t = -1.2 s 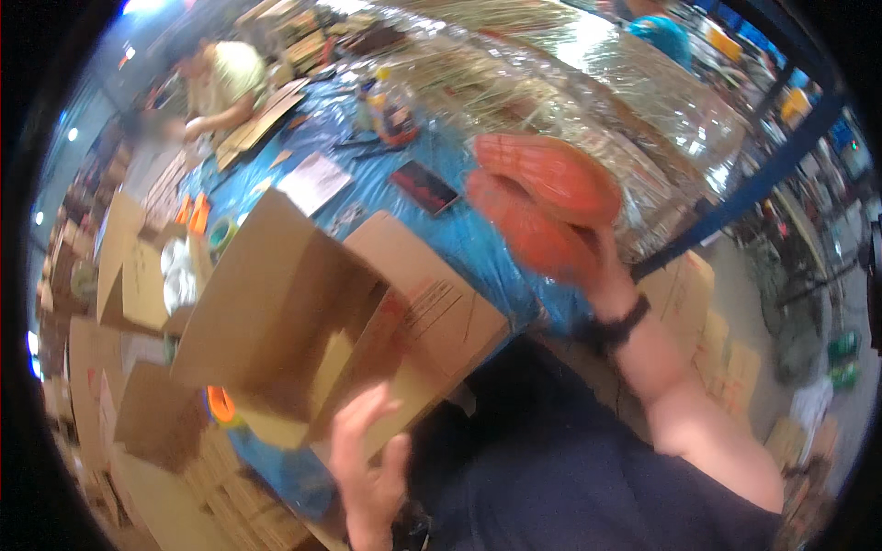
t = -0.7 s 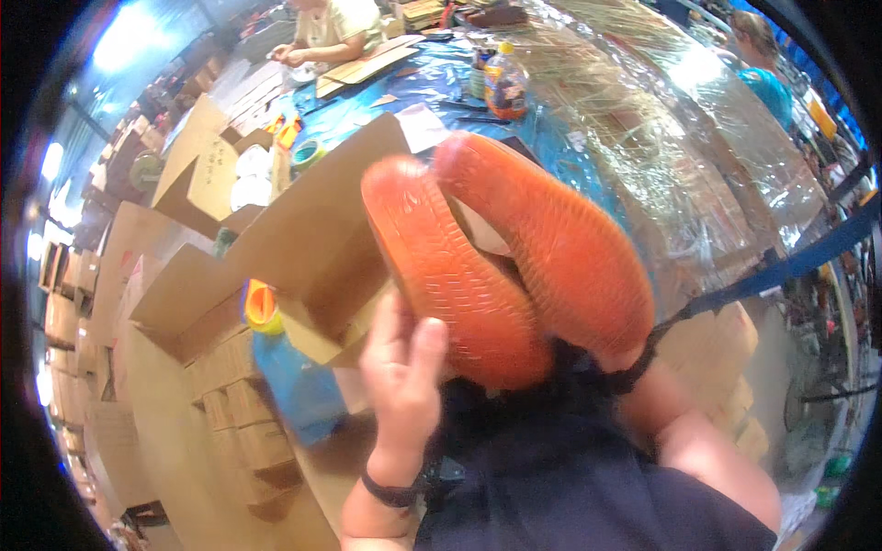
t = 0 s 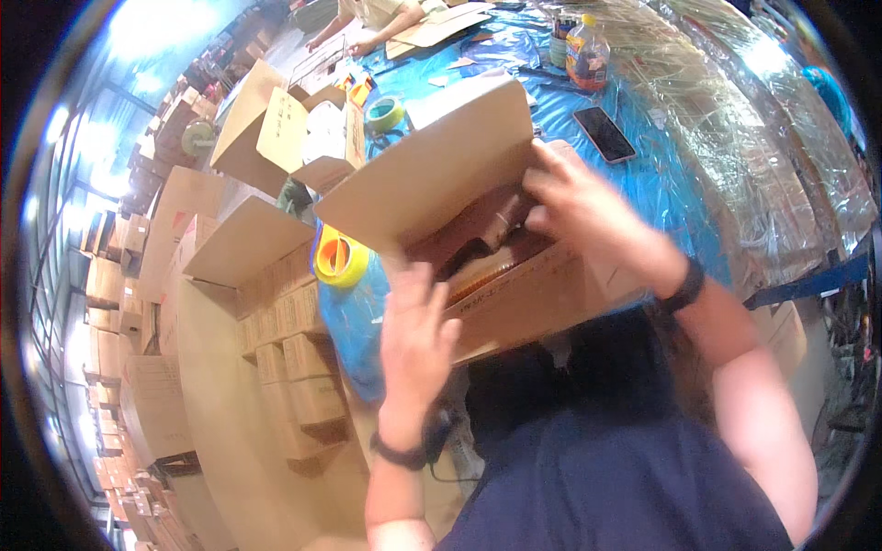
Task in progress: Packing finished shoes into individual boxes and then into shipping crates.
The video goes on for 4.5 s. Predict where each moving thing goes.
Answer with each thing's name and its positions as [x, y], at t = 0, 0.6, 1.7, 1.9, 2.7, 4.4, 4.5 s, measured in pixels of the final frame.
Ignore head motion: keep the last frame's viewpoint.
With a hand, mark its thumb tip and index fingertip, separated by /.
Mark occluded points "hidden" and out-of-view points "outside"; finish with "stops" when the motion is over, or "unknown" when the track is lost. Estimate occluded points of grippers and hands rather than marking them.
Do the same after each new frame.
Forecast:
printed cardboard shoe box: [462, 241] [476, 268] [442, 268] [308, 383] [236, 363] hidden hidden
left hand: [439, 317]/[423, 284] [436, 302]/[424, 262] [413, 304]/[381, 272] [311, 419]/[239, 386] [253, 370]/[213, 356] [208, 366]/[211, 333] [206, 373]/[208, 337]
right hand: [538, 197]/[544, 177] [540, 242]/[510, 198] [561, 202]/[546, 163] [528, 258]/[501, 210] [559, 262]/[530, 234] [449, 417]/[402, 361] [437, 429]/[392, 370]

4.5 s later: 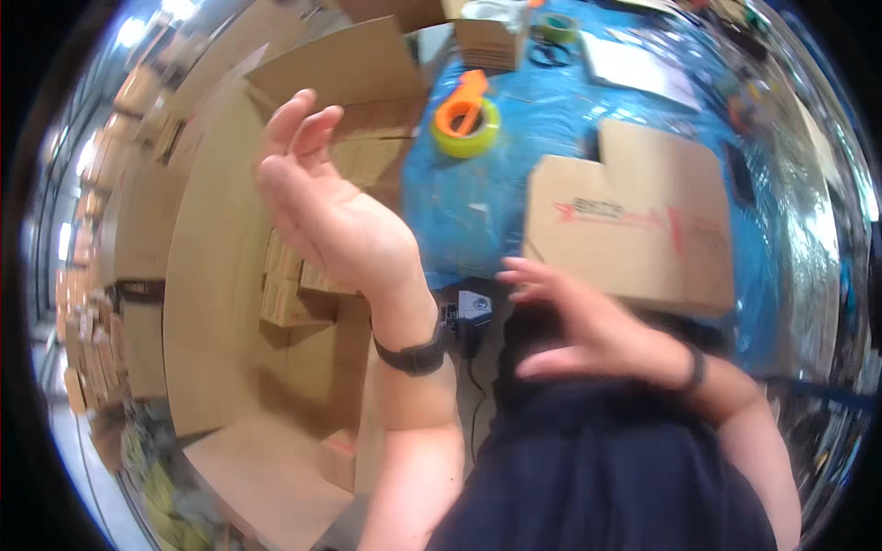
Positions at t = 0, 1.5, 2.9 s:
left hand: [275, 153]/[308, 104] [581, 250]/[584, 227] [358, 268]/[312, 253]
right hand: [535, 359]/[522, 269] [683, 326]/[679, 298] [723, 299]/[723, 257]

